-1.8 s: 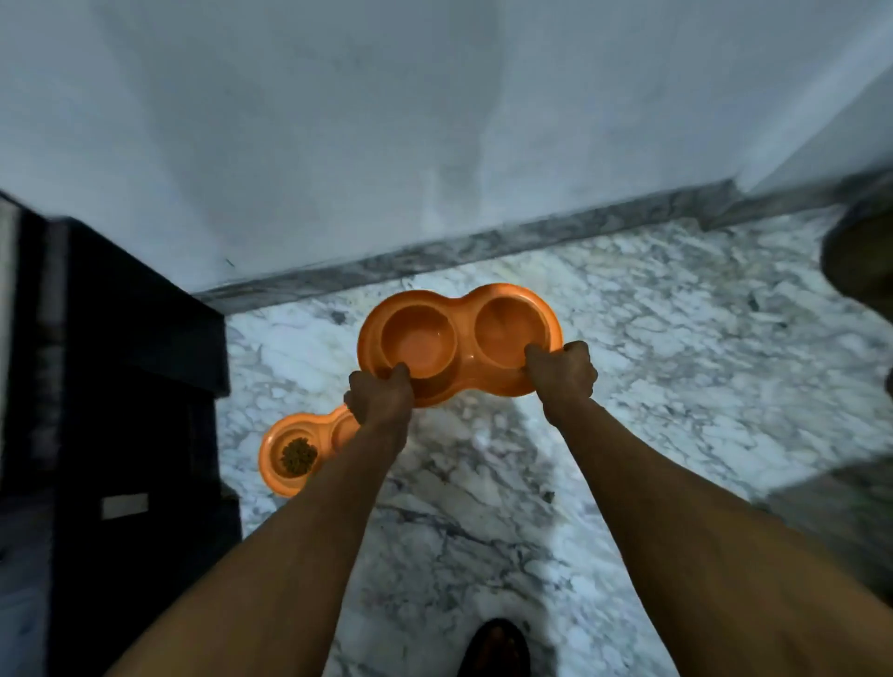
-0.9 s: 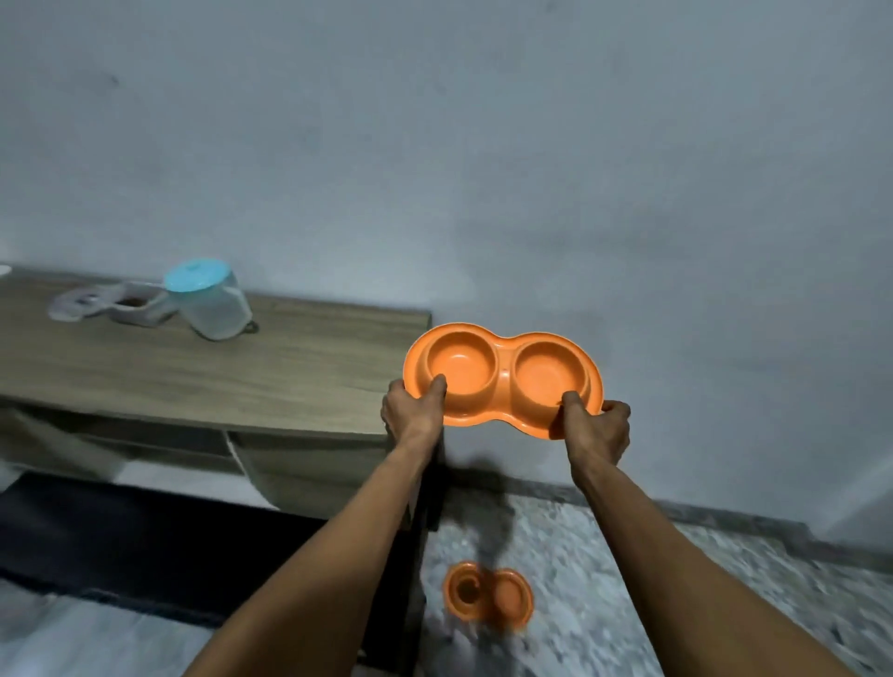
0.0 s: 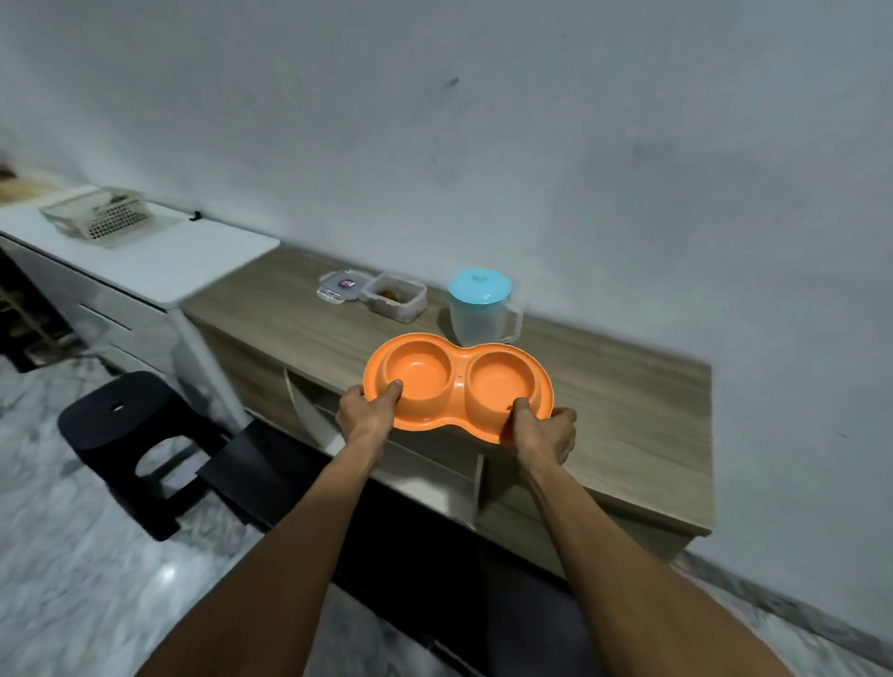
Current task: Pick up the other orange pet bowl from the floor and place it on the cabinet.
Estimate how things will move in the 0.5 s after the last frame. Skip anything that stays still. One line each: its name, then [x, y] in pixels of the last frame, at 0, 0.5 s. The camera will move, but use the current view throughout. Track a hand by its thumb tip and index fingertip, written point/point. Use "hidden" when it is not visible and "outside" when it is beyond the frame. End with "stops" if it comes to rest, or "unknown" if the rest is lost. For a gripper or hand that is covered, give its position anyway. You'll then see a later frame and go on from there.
orange double pet bowl: [459, 387] [397, 354]
left hand: [402, 378]/[379, 389] [349, 348]/[340, 356]
right hand: [521, 397]/[551, 411] [447, 364]/[474, 378]

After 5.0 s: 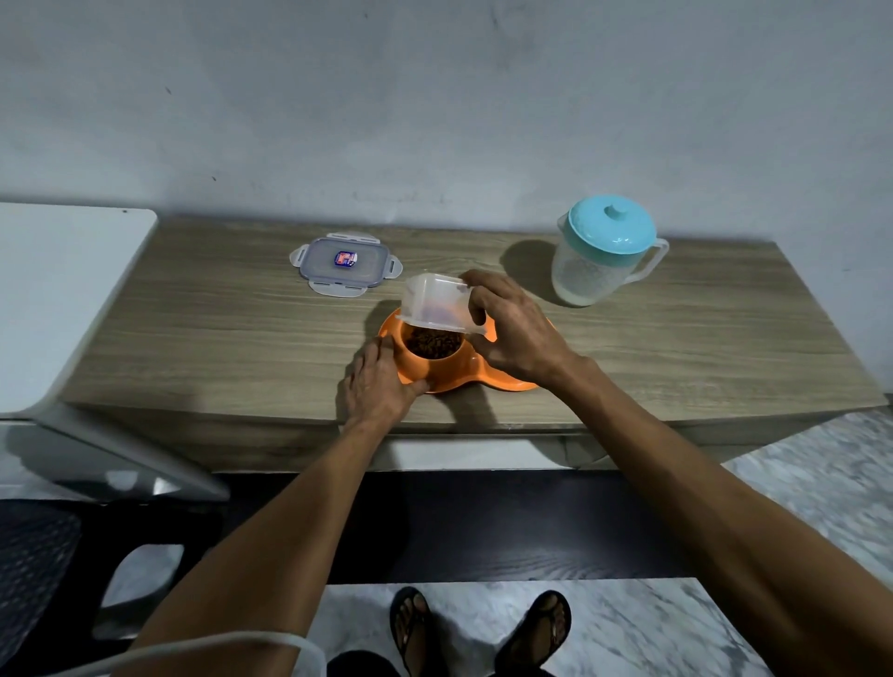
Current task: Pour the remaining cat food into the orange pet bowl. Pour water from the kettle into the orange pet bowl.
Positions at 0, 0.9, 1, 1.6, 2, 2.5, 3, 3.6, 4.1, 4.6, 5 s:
clear plastic food container: [442, 303] [442, 296] [442, 287] [473, 251] [458, 260] stops
clear pitcher with blue lid: [603, 250] [603, 250] [603, 250] [603, 250] [603, 250] [603, 250] [603, 250] [596, 249] [590, 253] [596, 284] [591, 289]
left hand: [430, 382]/[389, 331] [432, 384]/[388, 334] [432, 382]/[386, 333] [430, 382]/[384, 332] [430, 380]/[381, 331] [431, 381]/[383, 329] [504, 360]/[462, 304] [525, 358]/[478, 313] stops
right hand: [471, 339]/[478, 323] [469, 325]/[479, 309] [472, 321]/[482, 302] [505, 259]/[515, 262] [487, 262]/[495, 265] [507, 267]/[505, 270] [613, 282]/[604, 292] [661, 227]/[645, 243] [642, 237]/[636, 257] [641, 243]/[652, 269] [621, 243]/[639, 271]

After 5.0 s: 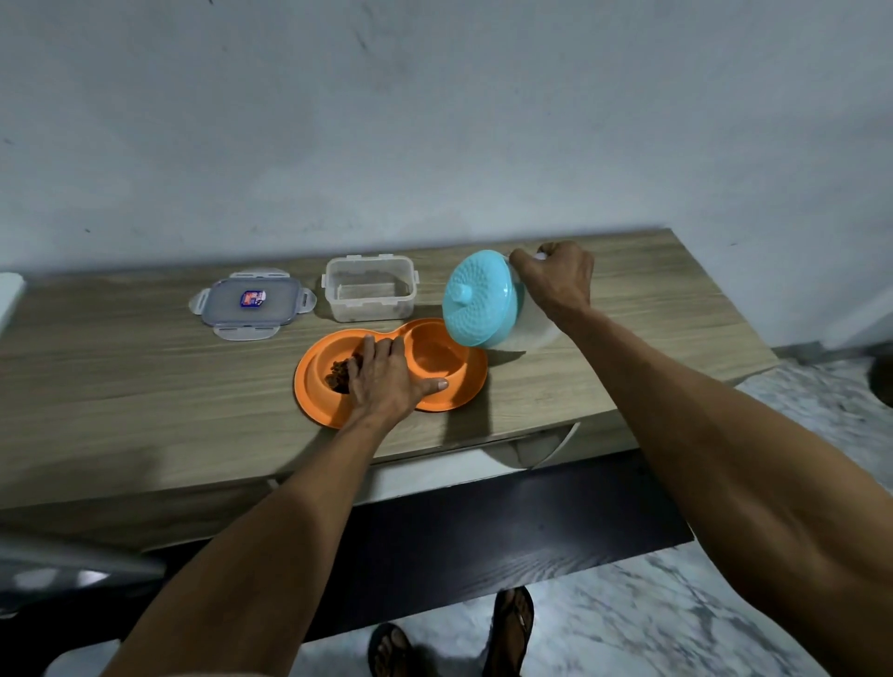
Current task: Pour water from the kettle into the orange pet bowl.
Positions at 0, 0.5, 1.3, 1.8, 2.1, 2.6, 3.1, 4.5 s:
clear pitcher with blue lid: [501, 300] [503, 300] [508, 299] [506, 298] [506, 299] [507, 298] [507, 298] [502, 267]
right hand: [519, 253]/[538, 278] [513, 250]/[538, 272] [518, 248]/[542, 269] [515, 248]/[536, 269] [515, 246]/[534, 271] [515, 244]/[536, 269] [513, 245]/[536, 269] [545, 239]/[552, 256]

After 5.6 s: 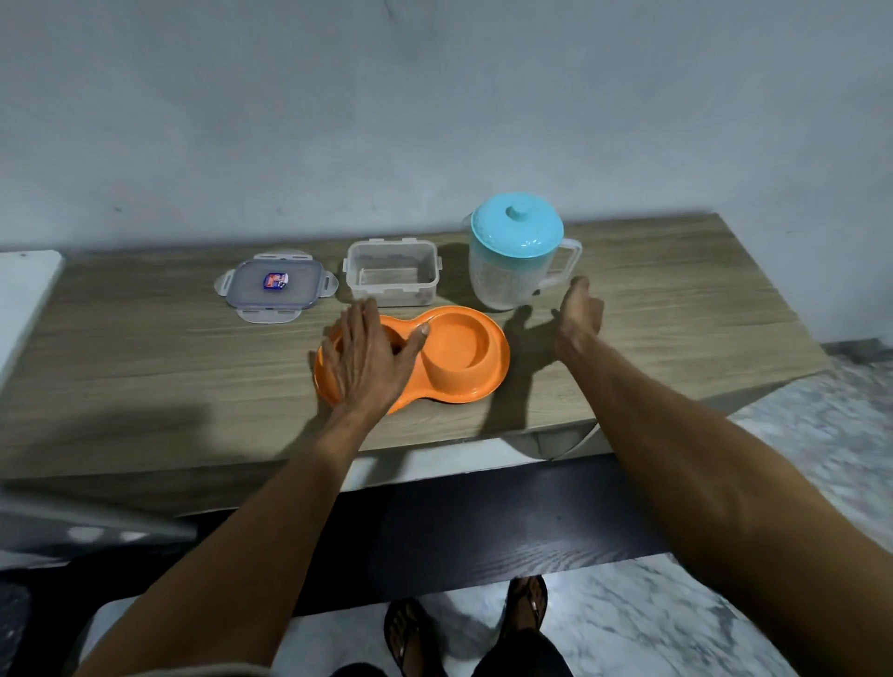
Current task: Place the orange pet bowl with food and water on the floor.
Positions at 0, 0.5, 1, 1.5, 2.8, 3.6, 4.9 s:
orange double pet bowl: [412, 357] [411, 361] [474, 377] [737, 405] outside [779, 447] [765, 456]
left hand: [422, 325]/[366, 298] [354, 362]/[324, 373] [415, 373]/[391, 388] [649, 385]/[609, 384] outside [759, 450]/[752, 456] [757, 452]/[730, 451]
right hand: [579, 277]/[563, 297] [478, 345]/[498, 355] [542, 362]/[559, 376] [826, 410]/[831, 419] outside [818, 445]/[816, 444] [805, 448]/[805, 453]

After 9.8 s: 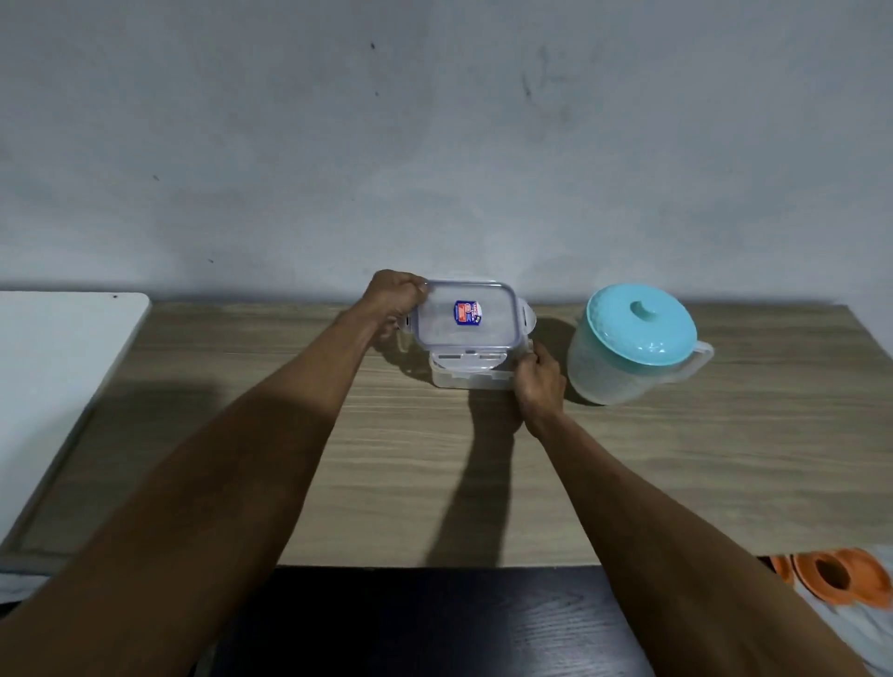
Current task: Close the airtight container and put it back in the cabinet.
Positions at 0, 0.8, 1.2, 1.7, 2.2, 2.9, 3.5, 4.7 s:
clear plastic food container: [474, 362] [478, 357] [478, 357] [477, 356] [471, 356] [470, 356] [478, 358] [478, 390]
blue-rimmed clip lid with sticker: [467, 317] [477, 337] [478, 338] [479, 337] [473, 339] [472, 340] [479, 338] [479, 364]
left hand: [425, 292]/[429, 291] [454, 326]/[415, 312] [450, 340]/[434, 330] [437, 336]/[414, 312] [449, 340]/[411, 313] [450, 343]/[415, 316] [449, 342]/[419, 327] [447, 371]/[436, 375]
right hand: [530, 354]/[527, 343] [517, 357]/[543, 342] [504, 362]/[529, 330] [470, 373]/[507, 310] [466, 390]/[469, 302] [466, 385]/[467, 300] [496, 341]/[524, 338] [504, 376]/[522, 382]

